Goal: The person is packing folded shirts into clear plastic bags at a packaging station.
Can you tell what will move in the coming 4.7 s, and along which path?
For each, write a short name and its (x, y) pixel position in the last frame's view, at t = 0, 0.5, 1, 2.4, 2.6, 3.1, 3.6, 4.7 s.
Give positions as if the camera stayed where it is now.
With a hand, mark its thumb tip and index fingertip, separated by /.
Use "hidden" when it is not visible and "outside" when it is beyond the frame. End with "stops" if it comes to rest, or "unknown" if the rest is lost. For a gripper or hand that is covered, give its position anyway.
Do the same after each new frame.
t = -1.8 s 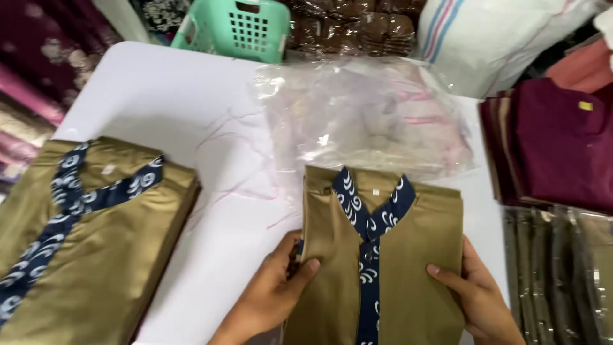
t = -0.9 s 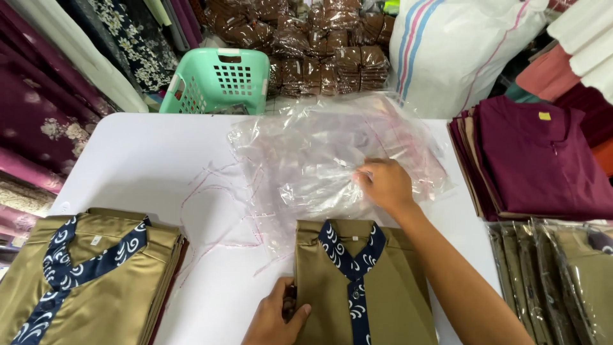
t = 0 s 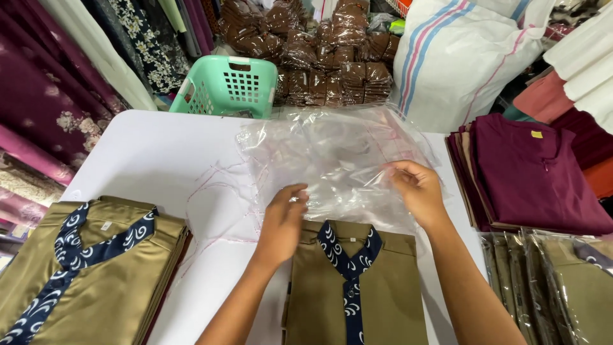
clear plastic bag: (350, 182) (446, 162) (358, 149) (370, 180) (376, 182) (363, 184) (358, 184) (356, 188)
left hand: (301, 195)/(306, 185) (373, 212)/(364, 185) (341, 189)/(335, 199) (356, 227)/(360, 220) (350, 224)/(350, 222) (355, 225)/(344, 198) (354, 223)/(353, 218) (313, 205)/(310, 183)
right hand: (390, 173)/(386, 166) (430, 177)/(424, 174) (460, 209)/(397, 187) (361, 235)/(372, 220) (369, 230)/(376, 226) (384, 231)/(379, 232) (379, 226)/(374, 215) (395, 224)/(401, 218)

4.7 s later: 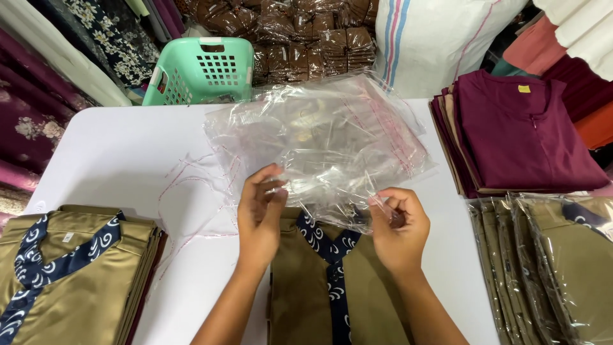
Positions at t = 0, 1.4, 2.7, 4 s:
clear plastic bag: (328, 168) (290, 143) (277, 167) (266, 153)
left hand: (283, 191)/(277, 167) (269, 148)/(253, 124) (251, 117)/(275, 88) (261, 106)/(217, 82)
right hand: (373, 201)/(378, 194) (334, 223)/(338, 192) (330, 240)/(313, 230) (326, 242)/(320, 232)

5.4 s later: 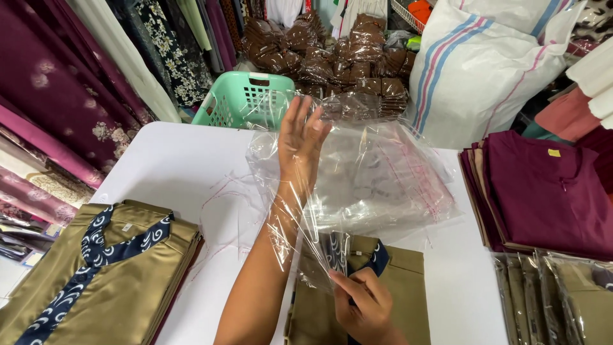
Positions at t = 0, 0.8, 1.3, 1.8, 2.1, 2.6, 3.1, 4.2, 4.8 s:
folded olive shirt with navy patterned collar: (356, 302) (356, 302) (356, 302) (356, 302) (356, 302) (356, 302) (356, 302) (379, 327) (381, 329)
clear plastic bag: (311, 182) (318, 191) (268, 245) (270, 189) (266, 216) (267, 217) (267, 224) stops
left hand: (317, 125)/(296, 97) (351, 169)/(338, 141) (329, 274)/(321, 237) (203, 221)/(257, 178) (223, 227)/(261, 196) (193, 241)/(255, 208) (277, 308)/(279, 296) (346, 319)/(344, 276) (350, 307)/(359, 271)
right hand: (347, 277)/(333, 273) (348, 274)/(344, 263) (346, 272)/(335, 266) (346, 266)/(351, 228) (333, 240)/(335, 225) (324, 210)/(322, 194) (370, 229)/(377, 208) (411, 319)/(403, 289) (420, 316)/(405, 289)

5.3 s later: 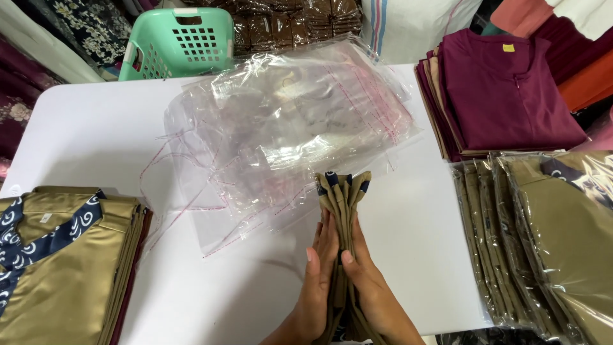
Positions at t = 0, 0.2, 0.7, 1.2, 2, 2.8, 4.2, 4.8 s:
folded olive shirt with navy patterned collar: (342, 261) (344, 265) (321, 284) (290, 280) (348, 237) (396, 242) (331, 236) (318, 240)
clear plastic bag: (235, 184) (235, 184) (235, 184) (235, 184) (217, 178) (258, 156) (253, 148) (264, 140)
left hand: (314, 250)/(338, 213) (299, 243)/(341, 216) (302, 277)/(266, 191) (272, 251)/(250, 231) (223, 253)/(211, 229) (238, 198)/(240, 188) (264, 215)/(265, 207) (283, 218)/(292, 209)
right hand: (343, 252)/(351, 210) (328, 266)/(344, 210) (347, 304)/(311, 246) (299, 315)/(284, 238) (366, 253)/(355, 208) (426, 274)/(414, 230) (348, 247)/(332, 205) (332, 248)/(320, 201)

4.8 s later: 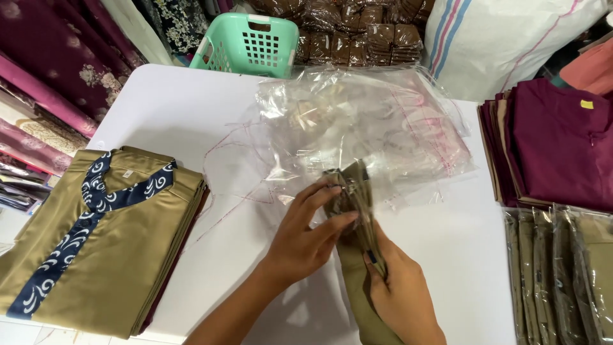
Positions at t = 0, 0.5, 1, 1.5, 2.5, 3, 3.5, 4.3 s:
folded olive shirt with navy patterned collar: (364, 254) (373, 248) (375, 237) (373, 231) (369, 223) (377, 206) (365, 207) (370, 209)
clear plastic bag: (326, 149) (359, 158) (377, 160) (381, 190) (383, 205) (380, 213) (377, 221) (377, 224)
left hand: (339, 224)/(353, 217) (338, 221)/(342, 199) (336, 220)/(319, 182) (350, 243)/(349, 205) (344, 275)/(372, 260) (316, 282)/(330, 270) (327, 275)/(319, 258) (317, 275)/(319, 272)
right hand: (376, 265)/(373, 216) (380, 250)/(389, 215) (382, 241)/(395, 210) (381, 233)/(400, 202) (372, 246)/(391, 193) (378, 215)/(402, 172) (369, 213)/(387, 181) (366, 239)/(389, 213)

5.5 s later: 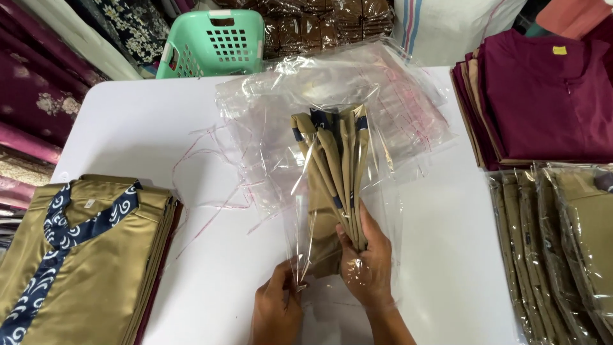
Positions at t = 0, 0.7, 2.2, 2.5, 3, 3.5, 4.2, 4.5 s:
folded olive shirt with navy patterned collar: (333, 190) (337, 201) (341, 209) (341, 207) (342, 204) (340, 205) (339, 210) (342, 215)
clear plastic bag: (340, 196) (343, 210) (339, 207) (338, 205) (338, 202) (337, 202) (339, 208) (342, 216)
left hand: (295, 286)/(298, 261) (301, 289)/(295, 274) (311, 291)/(315, 281) (327, 286)/(328, 283) (342, 285)/(344, 287) (352, 285)/(351, 292) (350, 296)/(338, 302) (338, 298)/(339, 296)
right hand: (340, 226)/(355, 191) (327, 241)/(371, 192) (349, 236)/(370, 198) (342, 228)/(362, 191) (325, 184)/(360, 154) (329, 164)/(362, 141) (325, 167)/(357, 137) (322, 206)/(348, 173)

